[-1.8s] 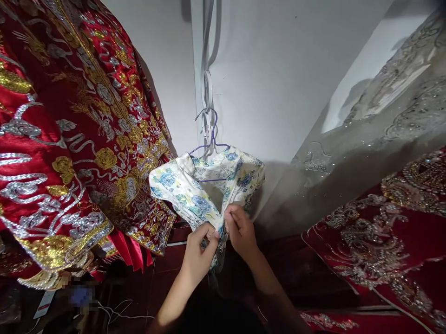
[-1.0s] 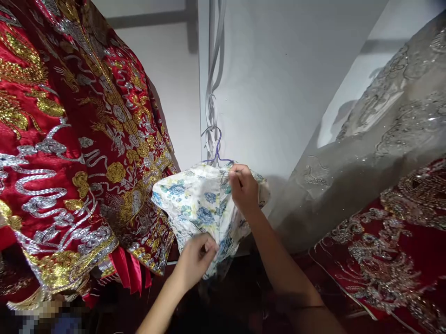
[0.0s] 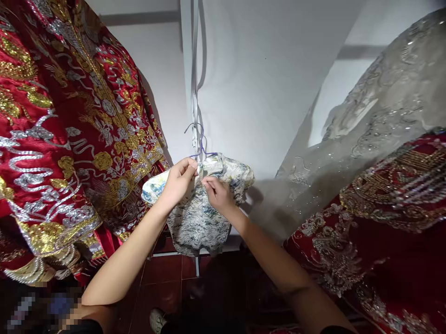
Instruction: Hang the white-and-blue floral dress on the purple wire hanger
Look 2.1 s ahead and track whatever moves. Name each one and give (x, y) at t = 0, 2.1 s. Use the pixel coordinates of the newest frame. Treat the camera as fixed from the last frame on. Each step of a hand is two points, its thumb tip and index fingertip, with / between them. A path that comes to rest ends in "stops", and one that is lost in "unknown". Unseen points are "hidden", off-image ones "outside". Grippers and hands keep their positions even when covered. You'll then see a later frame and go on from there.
white-and-blue floral dress: (199, 212) (203, 267)
left hand: (198, 163)/(197, 172) (192, 290)/(190, 290)
right hand: (205, 186)/(201, 185) (207, 206)/(201, 198)

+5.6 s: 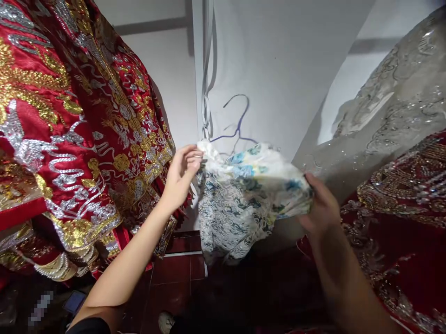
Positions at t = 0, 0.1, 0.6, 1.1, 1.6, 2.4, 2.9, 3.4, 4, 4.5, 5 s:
white-and-blue floral dress: (240, 197) (236, 213) (216, 270) (203, 241) (203, 196) (222, 212) (206, 206) (218, 202) (215, 202) (214, 208) (196, 202)
purple wire hanger: (236, 137) (209, 167) (218, 216) (185, 188) (191, 143) (205, 158) stops
left hand: (199, 161)/(198, 147) (207, 174)/(208, 164) (214, 213)/(217, 207) (163, 175)/(162, 162) (198, 209)/(200, 189) (212, 228)/(214, 230) (217, 216)/(204, 206) (199, 164)/(185, 167) (213, 175)/(215, 175) (219, 178)/(224, 177) (138, 169)/(141, 176)
right hand: (303, 175)/(288, 180) (284, 196)/(273, 196) (247, 209)/(246, 187) (244, 182)/(247, 193) (254, 145)/(252, 154) (252, 201)/(252, 195) (216, 225)/(213, 226) (225, 226)/(225, 229) (226, 226)/(226, 228) (222, 176)/(221, 188) (210, 201)/(215, 213)

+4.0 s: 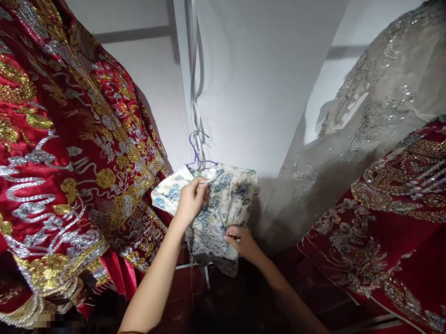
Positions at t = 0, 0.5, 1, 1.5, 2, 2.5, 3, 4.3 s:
white-and-blue floral dress: (213, 212) (212, 221) (193, 214) (218, 228) (223, 293) (238, 303) (202, 247) (218, 240)
purple wire hanger: (199, 165) (199, 165) (199, 165) (199, 165) (199, 165) (199, 165) (199, 165) (192, 173)
left hand: (209, 184)/(210, 184) (215, 188)/(220, 186) (126, 185)/(129, 192) (179, 218)/(182, 218) (227, 257)/(228, 242) (202, 310)/(196, 325) (175, 269)/(174, 272) (190, 267)/(190, 271)
right hand: (226, 236)/(226, 238) (218, 185)/(218, 197) (207, 211)/(213, 224) (214, 232)/(215, 245) (229, 245)/(210, 269) (260, 279)/(271, 286) (213, 182)/(216, 177) (220, 179)/(226, 187)

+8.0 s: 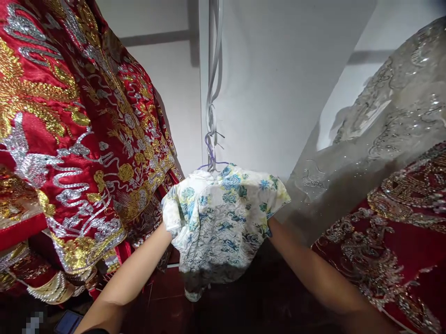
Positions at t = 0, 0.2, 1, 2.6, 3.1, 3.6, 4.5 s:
white-and-blue floral dress: hidden hidden (217, 216) (223, 241) (200, 215) (206, 225) (218, 215)
purple wire hanger: hidden hidden (197, 154) (222, 176) (228, 180) stops

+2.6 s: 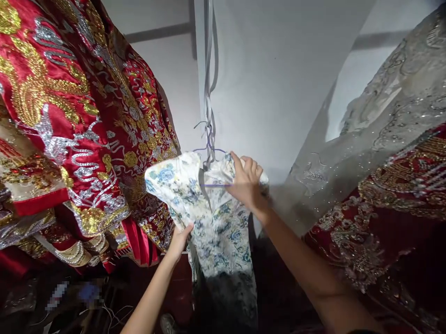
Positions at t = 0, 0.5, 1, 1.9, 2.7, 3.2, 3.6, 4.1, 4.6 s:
white-and-blue floral dress: (216, 223) (198, 201) (203, 210) (212, 200) (204, 190) (232, 217) (242, 243) (207, 227) (197, 211)
right hand: (229, 179)/(233, 152) (204, 226)/(204, 235) (215, 235)/(218, 243) (224, 161)/(221, 171) (211, 194)/(212, 205) (237, 210)/(239, 221) (230, 218)/(224, 213) (220, 179)/(217, 177) (224, 188)/(225, 192)

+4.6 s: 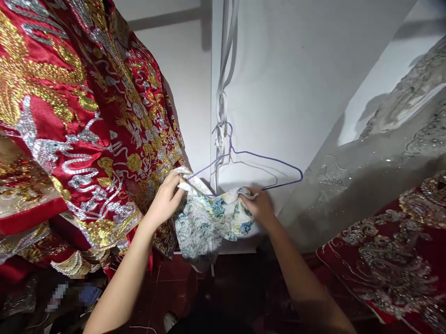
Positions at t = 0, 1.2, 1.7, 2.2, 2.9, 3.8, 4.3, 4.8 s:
white-and-blue floral dress: (209, 223) (248, 238) (224, 217) (236, 220) (275, 294) (228, 217) (233, 219) (220, 205)
purple wire hanger: (237, 169) (237, 169) (237, 169) (237, 169) (221, 205) (216, 139) (223, 165) (221, 165)
left hand: (185, 188)/(190, 188) (194, 174)/(195, 173) (195, 160)/(197, 158) (194, 166)/(192, 156) (224, 193)/(226, 187) (187, 205)/(194, 193) (232, 228)/(234, 237) (236, 233)/(229, 230)
right hand: (238, 195)/(239, 200) (301, 195)/(293, 184) unknown

